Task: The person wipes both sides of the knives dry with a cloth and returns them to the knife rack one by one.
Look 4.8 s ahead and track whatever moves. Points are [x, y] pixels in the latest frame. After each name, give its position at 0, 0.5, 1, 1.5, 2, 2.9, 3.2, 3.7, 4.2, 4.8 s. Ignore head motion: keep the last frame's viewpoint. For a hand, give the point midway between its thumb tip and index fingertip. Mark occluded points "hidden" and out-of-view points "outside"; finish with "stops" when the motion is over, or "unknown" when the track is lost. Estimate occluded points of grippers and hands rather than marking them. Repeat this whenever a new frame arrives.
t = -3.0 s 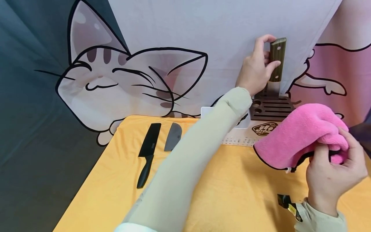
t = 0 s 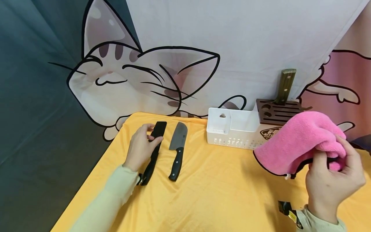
all-black kitchen knife: [155, 151] [155, 151] [153, 149] [153, 149] [153, 147] [164, 138] [172, 137] [188, 135] [206, 137] [223, 145]
pink cloth with black trim: [300, 144] [299, 143] [299, 142] [299, 143] [299, 143] [294, 142] [291, 143] [280, 143] [264, 145] [259, 146]
left hand: [157, 132] [151, 160] [149, 168] [150, 166] [151, 165] [159, 159] [166, 160] [182, 161] [200, 166] [214, 175]
right hand: [334, 141] [333, 140] [333, 140] [333, 140] [333, 140] [326, 140] [322, 139] [309, 139] [287, 141] [281, 142]

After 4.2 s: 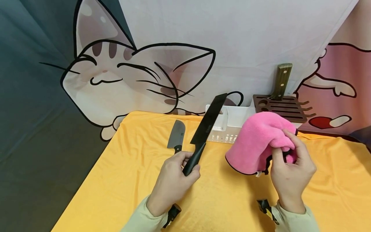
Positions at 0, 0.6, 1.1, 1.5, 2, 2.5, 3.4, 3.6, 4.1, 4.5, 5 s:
all-black kitchen knife: [202, 135] [219, 143] [217, 154] [237, 124] [235, 130] [239, 133] [224, 156] [225, 156] [225, 154] [218, 149] [216, 145]
pink cloth with black trim: [261, 142] [255, 142] [239, 151] [224, 156] [218, 157] [219, 159] [244, 153] [250, 152] [258, 148] [258, 148] [249, 152]
left hand: [197, 164] [211, 173] [217, 179] [215, 180] [210, 183] [207, 184] [206, 181] [205, 180] [204, 178] [199, 174] [198, 172]
right hand: [284, 137] [277, 139] [254, 141] [227, 155] [218, 164] [221, 160] [245, 146] [250, 144] [262, 142] [261, 144] [251, 150]

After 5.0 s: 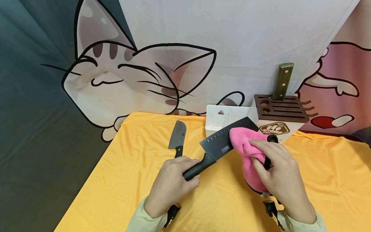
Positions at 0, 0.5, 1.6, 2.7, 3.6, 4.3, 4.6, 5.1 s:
all-black kitchen knife: [217, 146] [214, 147] [221, 161] [225, 153] [218, 142] [218, 142] [215, 146] [231, 127]
pink cloth with black trim: [250, 152] [240, 158] [241, 160] [269, 149] [282, 140] [255, 145] [242, 149] [223, 157]
left hand: [200, 172] [201, 173] [207, 180] [200, 176] [196, 169] [196, 166] [196, 164] [196, 162]
right hand: [252, 150] [238, 158] [243, 151] [281, 138] [302, 133] [264, 142] [251, 149] [230, 160]

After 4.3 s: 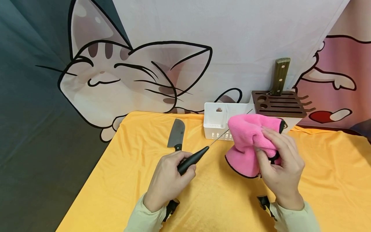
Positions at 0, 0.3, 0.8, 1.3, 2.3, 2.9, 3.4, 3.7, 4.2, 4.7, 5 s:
all-black kitchen knife: [216, 140] [212, 144] [228, 125] [242, 127] [221, 158] [226, 156] [226, 155] [225, 155] [224, 153] [218, 144] [216, 142]
pink cloth with black trim: [252, 142] [239, 146] [220, 155] [222, 157] [245, 149] [261, 143] [265, 141] [266, 140] [266, 140] [259, 139] [247, 146]
left hand: [194, 164] [194, 162] [194, 160] [198, 166] [203, 172] [203, 173] [202, 171] [202, 169] [198, 168] [193, 162] [192, 160]
right hand: [260, 138] [248, 146] [227, 157] [226, 160] [256, 140] [273, 133] [281, 133] [283, 132] [285, 131] [274, 134] [257, 141]

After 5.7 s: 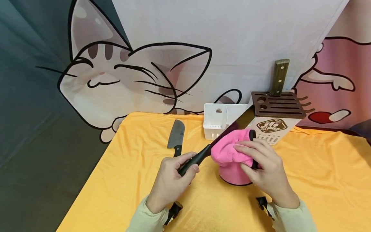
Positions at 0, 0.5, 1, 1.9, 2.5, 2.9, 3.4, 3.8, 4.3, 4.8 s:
all-black kitchen knife: [219, 139] [213, 147] [219, 154] [220, 145] [216, 141] [212, 136] [224, 102] [251, 89] [261, 87] [275, 74]
pink cloth with black trim: [233, 154] [233, 152] [246, 145] [259, 141] [261, 141] [262, 142] [259, 142] [256, 143] [255, 144] [253, 144]
left hand: [199, 164] [197, 168] [199, 169] [193, 165] [188, 157] [184, 143] [192, 103] [227, 82] [243, 72] [266, 44]
right hand: [238, 154] [241, 151] [257, 139] [276, 133] [276, 133] [278, 132] [274, 133] [271, 134] [269, 135] [267, 136]

